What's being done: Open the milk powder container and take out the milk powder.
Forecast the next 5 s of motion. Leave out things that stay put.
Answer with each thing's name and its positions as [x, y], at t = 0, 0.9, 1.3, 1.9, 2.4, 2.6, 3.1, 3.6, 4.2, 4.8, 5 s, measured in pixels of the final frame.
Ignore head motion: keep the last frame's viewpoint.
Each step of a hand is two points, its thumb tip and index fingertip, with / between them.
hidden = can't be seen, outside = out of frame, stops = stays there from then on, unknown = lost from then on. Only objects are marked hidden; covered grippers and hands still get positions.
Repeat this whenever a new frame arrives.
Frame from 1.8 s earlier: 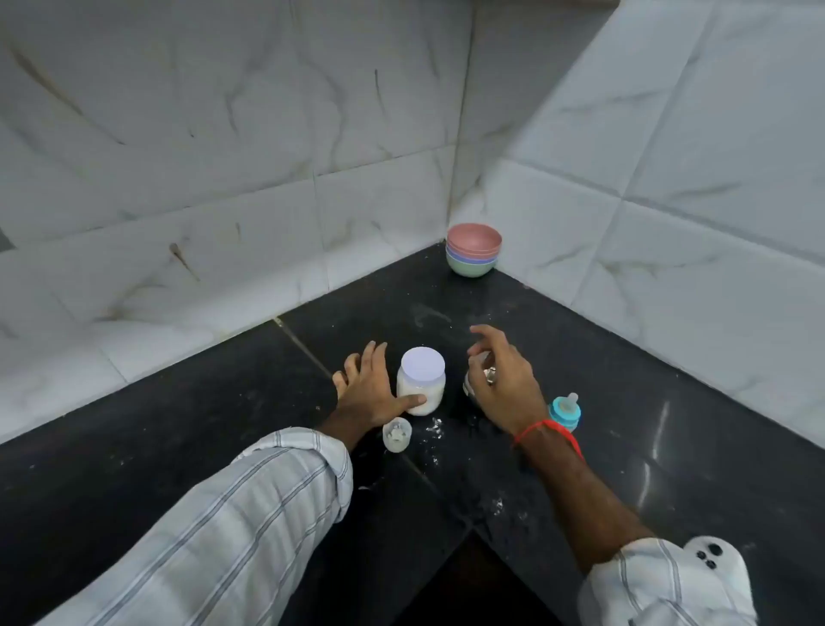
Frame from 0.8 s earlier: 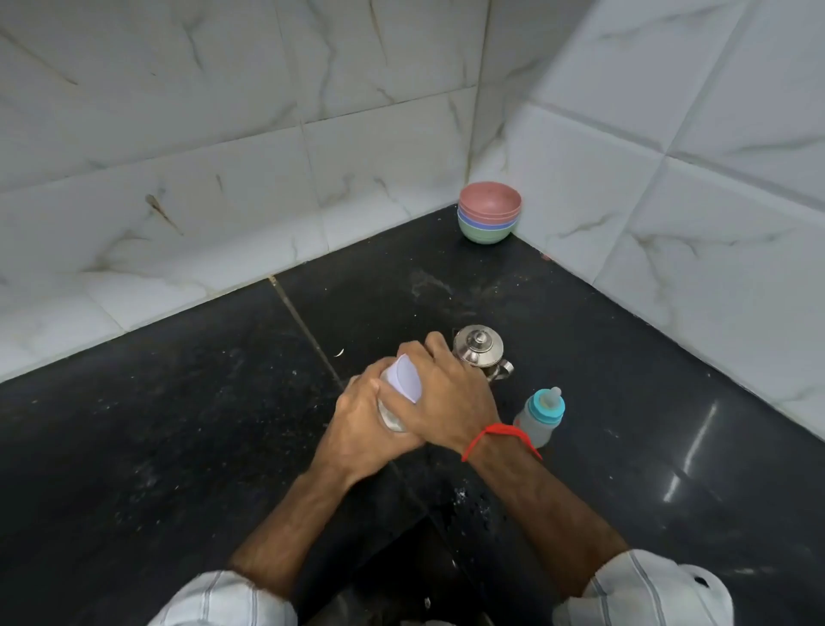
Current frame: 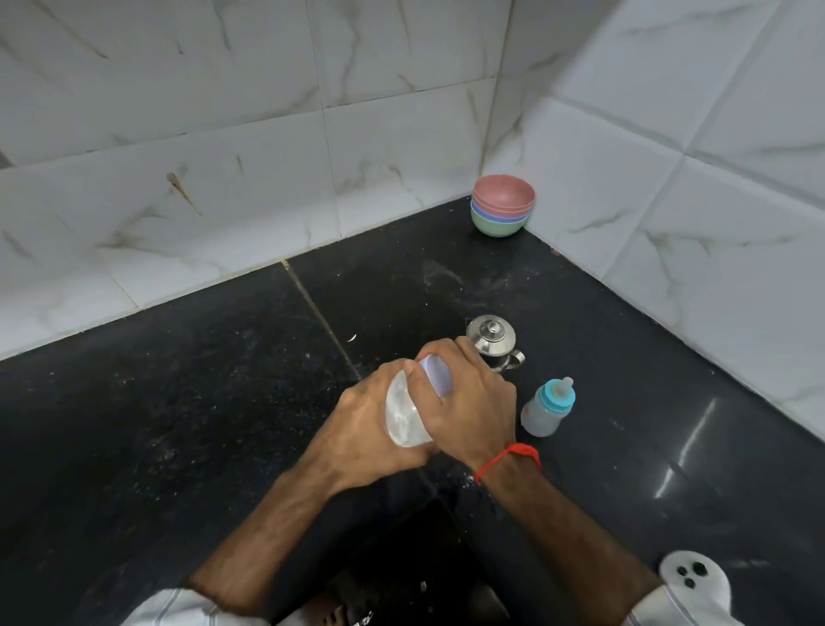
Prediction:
clear milk powder jar: [406, 413] [364, 403] [365, 431] [344, 427] [363, 446] [365, 443] [362, 439] [337, 430] [301, 434] stops
lavender jar lid: [436, 376] [386, 374] [397, 415] [428, 439] [422, 458] stops
small pale green scoop: hidden hidden hidden [362, 404] [386, 414] [395, 419] [384, 409] [386, 384] [384, 389] [385, 380] [384, 382]
left hand: [442, 448]/[428, 379] [394, 449]/[378, 356] [387, 481]/[384, 387] [375, 476]/[346, 385] [388, 502]/[373, 398] [390, 498]/[372, 395] [390, 493]/[364, 394] [374, 470]/[337, 389] [344, 469]/[298, 397] [344, 473]/[300, 399] [347, 477]/[303, 401]
right hand: [414, 364]/[421, 363] [384, 421]/[354, 340] [397, 445]/[370, 393] [421, 471]/[443, 453] [390, 424]/[375, 411] [387, 423]/[389, 414] [390, 416]/[396, 417] [406, 386]/[408, 396] [391, 386]/[403, 395] [398, 385]/[404, 390] [398, 388]/[402, 392]

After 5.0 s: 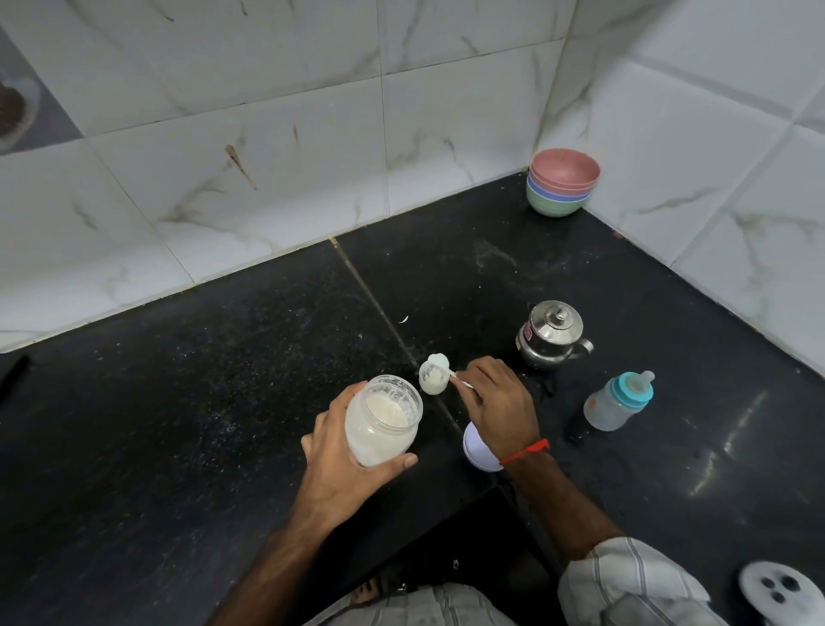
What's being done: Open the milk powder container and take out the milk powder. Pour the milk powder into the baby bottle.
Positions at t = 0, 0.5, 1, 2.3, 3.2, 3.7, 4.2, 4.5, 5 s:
clear milk powder jar: [382, 423] [386, 427] [399, 419] [386, 390] stops
small pale green scoop: [445, 368] [445, 370] [409, 411] [401, 380] stops
translucent baby bottle: [608, 408] [608, 408] [608, 408] [517, 433] [496, 448] [436, 420] [432, 435] [435, 438] [418, 439]
teal bottle ring with nipple: [633, 388] [633, 388] [633, 388] [546, 387] [537, 407] [561, 424] [559, 434] [535, 402] hidden
left hand: [417, 464]/[371, 384] [421, 466]/[372, 385] [428, 458]/[388, 385] [553, 450]/[535, 394] [525, 482]/[520, 430] [475, 447]/[449, 417] [468, 459]/[444, 429] [472, 467]/[449, 432] [458, 457]/[432, 412]
right hand: [460, 375]/[463, 379] [460, 377]/[462, 378] [421, 411]/[439, 406] [510, 394]/[535, 367] [498, 422]/[516, 343] [534, 433]/[552, 404] [540, 454]/[554, 412] [521, 413]/[529, 388] [466, 378]/[477, 346]

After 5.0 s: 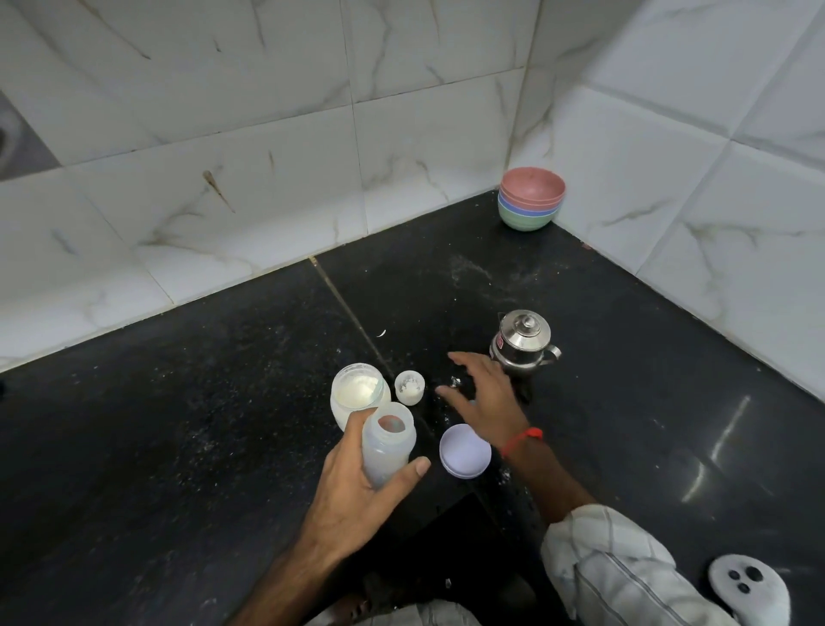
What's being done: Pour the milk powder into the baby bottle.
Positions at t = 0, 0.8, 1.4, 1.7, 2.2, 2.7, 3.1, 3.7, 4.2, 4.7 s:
small translucent cap cup: [409, 387] [442, 356] [447, 362] [445, 363] [454, 354] [454, 360] [455, 357] stops
translucent baby bottle: [388, 445] [393, 433] [424, 419] [424, 418] [431, 412] [437, 416] [438, 416] stops
left hand: [425, 461]/[398, 417] [425, 447]/[397, 405] [457, 433]/[429, 388] [458, 432]/[430, 384] [465, 430]/[435, 383] [472, 428]/[440, 383] [473, 430]/[439, 380] [472, 427]/[440, 381] [475, 421]/[442, 377] [477, 415]/[442, 373]
right hand: [439, 387]/[450, 356] [434, 375]/[445, 330] [458, 394]/[428, 344] [456, 380]/[429, 346] [470, 378]/[441, 350] [479, 384]/[445, 362] [483, 381]/[447, 362] [466, 383]/[449, 349] [468, 381]/[449, 357] [479, 382]/[449, 359]

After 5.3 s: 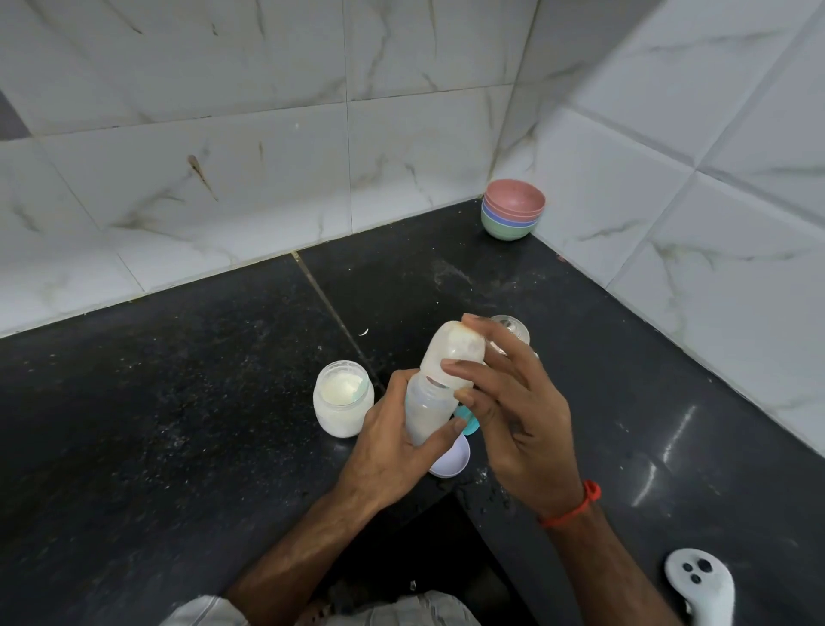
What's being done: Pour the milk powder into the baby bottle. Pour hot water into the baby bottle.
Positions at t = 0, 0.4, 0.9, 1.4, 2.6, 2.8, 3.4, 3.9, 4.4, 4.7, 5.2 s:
small translucent cap cup: [452, 354] [449, 358] [476, 357] [474, 359] [462, 371] [425, 362] [413, 374] stops
translucent baby bottle: [429, 408] [427, 411] [417, 412] [422, 421] [382, 416] [370, 422] [379, 427] [424, 416] [422, 407] [427, 403] [455, 385]
small lidded steel pot: [509, 336] [509, 336] [509, 336] [509, 336] [509, 336] [509, 336] [509, 336] [509, 336] [521, 339] [538, 345] [611, 321]
left hand: [466, 418]/[432, 375] [462, 420]/[431, 383] [449, 428]/[421, 389] [452, 435]/[427, 392] [419, 428]/[385, 389] [409, 433]/[373, 392] [416, 439]/[382, 399] [458, 434]/[429, 389] [456, 423]/[428, 381] [459, 419]/[432, 377] [480, 399]/[462, 360]
right hand: [470, 381]/[449, 356] [467, 385]/[448, 360] [493, 371]/[492, 334] [477, 394]/[472, 346] [445, 388]/[461, 359] [408, 379]/[428, 351] [485, 333]/[499, 317] [521, 361]/[535, 360] [525, 356]/[522, 365] [539, 362]/[536, 374] [604, 332]/[596, 360]

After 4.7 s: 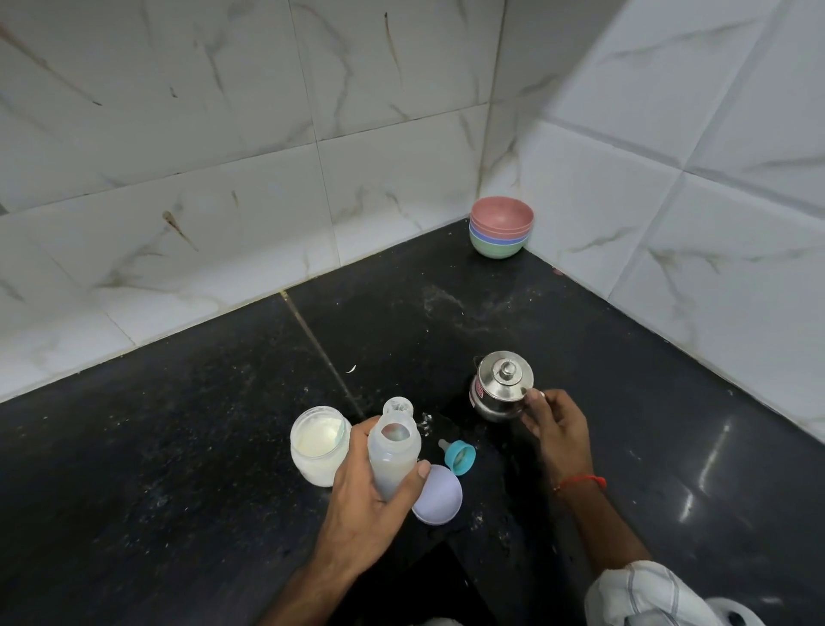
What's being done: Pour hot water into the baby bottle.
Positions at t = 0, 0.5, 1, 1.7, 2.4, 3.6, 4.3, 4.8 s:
translucent baby bottle: [393, 454] [426, 430] [446, 442] [452, 453] [462, 466] [466, 473] stops
small lidded steel pot: [501, 386] [524, 384] [514, 441] [515, 457] [532, 476] [538, 472] stops
left hand: [429, 470]/[399, 425] [455, 444]/[430, 403] [471, 456]/[450, 418] [477, 470]/[453, 425] [487, 484]/[465, 436] [491, 492]/[466, 439] stops
right hand: [528, 391]/[526, 404] [573, 367]/[577, 394] [569, 400]/[584, 425] [558, 410]/[582, 431] [554, 418]/[599, 438] [545, 418]/[599, 442] [543, 418]/[595, 437] [547, 427]/[588, 436]

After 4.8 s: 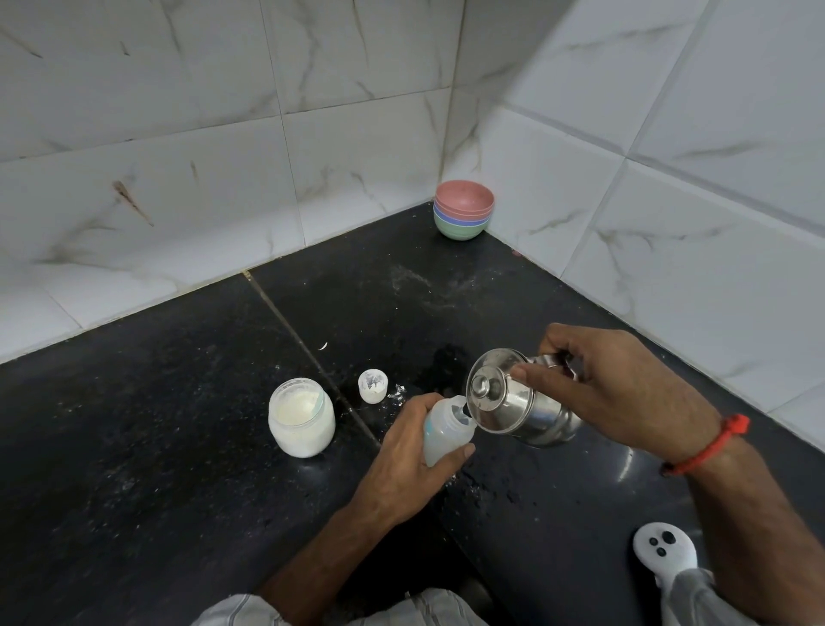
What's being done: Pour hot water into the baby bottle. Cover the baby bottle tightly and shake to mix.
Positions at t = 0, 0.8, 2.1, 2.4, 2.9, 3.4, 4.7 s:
translucent baby bottle: [447, 431] [431, 416] [380, 427] [375, 435] [385, 439] [401, 430] [417, 447]
teal bottle ring with nipple: hidden hidden [430, 418] [428, 407] [405, 403] [423, 391] [446, 411]
small lidded steel pot: [521, 398] [513, 410] [506, 388] stops
left hand: [470, 446]/[446, 401] [455, 430]/[434, 389] [414, 437]/[382, 395] [407, 443]/[376, 400] [420, 441]/[395, 393] [432, 441]/[409, 391] [443, 463]/[432, 410]
right hand: [523, 368]/[556, 378] [540, 386]/[556, 412] [425, 404]/[429, 386] [415, 416]/[424, 397] [398, 423]/[410, 371] [421, 415]/[427, 375] [450, 427]/[437, 360]

